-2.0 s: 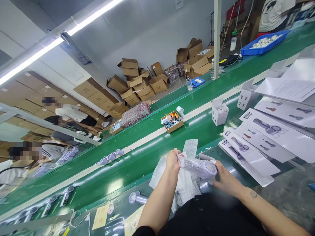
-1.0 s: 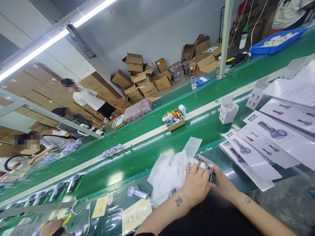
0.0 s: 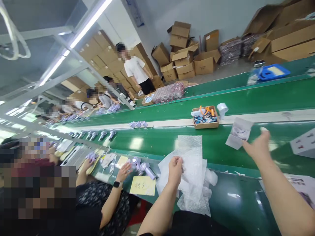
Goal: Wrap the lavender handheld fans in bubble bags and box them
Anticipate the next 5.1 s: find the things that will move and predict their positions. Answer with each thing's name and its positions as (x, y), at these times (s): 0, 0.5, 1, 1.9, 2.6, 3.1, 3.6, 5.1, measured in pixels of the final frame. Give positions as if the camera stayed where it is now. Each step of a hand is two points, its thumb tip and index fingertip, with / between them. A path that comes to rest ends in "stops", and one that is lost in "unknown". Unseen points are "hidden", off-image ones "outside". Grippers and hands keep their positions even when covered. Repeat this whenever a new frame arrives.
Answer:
lavender handheld fan: (148, 170) (144, 169) (151, 171) (188, 211) (198, 223) (207, 234) outside (212, 205)
clear bubble bag: hidden hidden hidden (180, 200) (195, 196) (215, 221) outside (211, 197)
left hand: (182, 158)/(182, 160) (157, 172)/(155, 172) (154, 176)/(152, 179) (186, 189)/(182, 190) (191, 207)/(195, 210) unknown

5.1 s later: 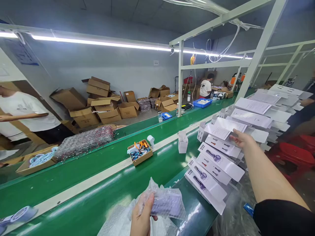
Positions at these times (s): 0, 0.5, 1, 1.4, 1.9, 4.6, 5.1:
lavender handheld fan: (165, 204) (129, 194) (137, 173) (149, 162) (147, 173) (131, 179) (131, 179)
clear bubble bag: (163, 202) (125, 193) (136, 173) (149, 160) (146, 172) (131, 178) (131, 178)
white fan box: hidden (188, 122) (166, 152) (152, 173) (153, 170) (129, 179) (129, 179)
lavender handheld fan: outside outside outside outside outside (146, 206) (160, 211)
left hand: (154, 194)/(155, 197) (96, 200)/(98, 199) (123, 173)/(121, 173) (143, 160)/(142, 158) (143, 165)/(144, 158) (126, 217)/(129, 223) (127, 218)/(130, 215)

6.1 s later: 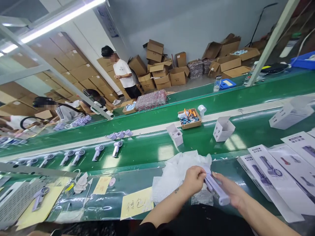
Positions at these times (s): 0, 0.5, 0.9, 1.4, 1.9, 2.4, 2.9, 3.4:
white fan box: (223, 130) (223, 130) (223, 130) (223, 130) (223, 130) (224, 134) (231, 136) hidden
lavender handheld fan: (215, 187) (230, 208) (240, 212) (242, 185) (231, 140) (240, 114) (254, 119) hidden
clear bubble bag: (203, 177) (215, 189) (235, 192) (243, 188) (230, 139) (239, 112) (256, 116) hidden
left hand: (205, 176)/(207, 177) (217, 198)/(221, 201) (231, 204)/(231, 202) (237, 172)/(229, 172) (229, 135)/(220, 131) (235, 112)/(232, 109) (252, 118)/(251, 115) (248, 122)/(252, 121)
right hand: (209, 172)/(212, 173) (222, 183)/(224, 191) (255, 215)/(255, 223) (259, 194)/(270, 200) (250, 124)/(246, 128) (242, 119)/(242, 121) (251, 123)/(246, 124) unknown

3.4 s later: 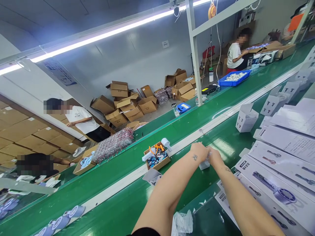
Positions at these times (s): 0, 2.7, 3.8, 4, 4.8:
left hand: (205, 155)/(208, 150) outside outside outside outside

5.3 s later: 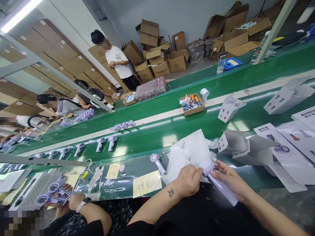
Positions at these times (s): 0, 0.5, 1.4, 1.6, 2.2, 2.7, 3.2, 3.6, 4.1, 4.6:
white fan box: (232, 142) (232, 142) (232, 142) (232, 142) (233, 146) (238, 145) (233, 141) (229, 114) (236, 113) (236, 113)
lavender handheld fan: (220, 184) (222, 182) (219, 162) (222, 159) (235, 138) (239, 134) hidden hidden hidden hidden
clear bubble bag: (205, 165) (212, 167) (221, 165) (224, 159) (234, 136) (239, 131) hidden hidden hidden hidden
left hand: (197, 174)/(201, 168) (205, 173)/(208, 173) (221, 177)/(213, 152) (220, 154)/(211, 147) (233, 138)/(230, 134) (244, 138)/(238, 134) (231, 152)/(230, 139) (224, 122)/(222, 118) (189, 127)/(188, 126) (164, 164)/(165, 166)
right hand: (211, 171)/(210, 160) (213, 166)/(216, 163) (229, 161)/(227, 167) (245, 146)/(241, 146) (241, 149)/(238, 149) (243, 149)/(239, 150) (242, 150)/(240, 141) (252, 153)/(237, 140) (238, 154)/(226, 146) (210, 171)/(210, 169)

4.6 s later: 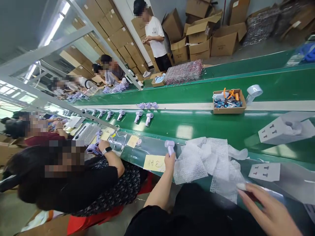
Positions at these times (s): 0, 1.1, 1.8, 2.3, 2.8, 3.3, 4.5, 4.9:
lavender handheld fan: (170, 148) (221, 204) (225, 204) (232, 203) (233, 202) (235, 190) (301, 182) (277, 165)
clear bubble bag: hidden (192, 171) (213, 181) (222, 177) (228, 191) (239, 197) (314, 189) (286, 166)
white fan box: (283, 178) (283, 178) (283, 178) (283, 178) (283, 178) (283, 178) (273, 174) (263, 158)
left hand: (177, 154)/(177, 156) (187, 168)/(190, 167) (203, 180)/(205, 181) (207, 175)/(211, 171) (222, 185)/(227, 185) (226, 219)/(232, 169) (306, 198)/(313, 180) (290, 193)/(292, 175)
right hand: (229, 188)/(229, 184) (216, 198)/(211, 181) (220, 193)/(223, 178) (228, 189)/(231, 183) (233, 192)/(237, 195) (258, 213)/(245, 208) (285, 187)/(293, 172) (290, 179)/(294, 164)

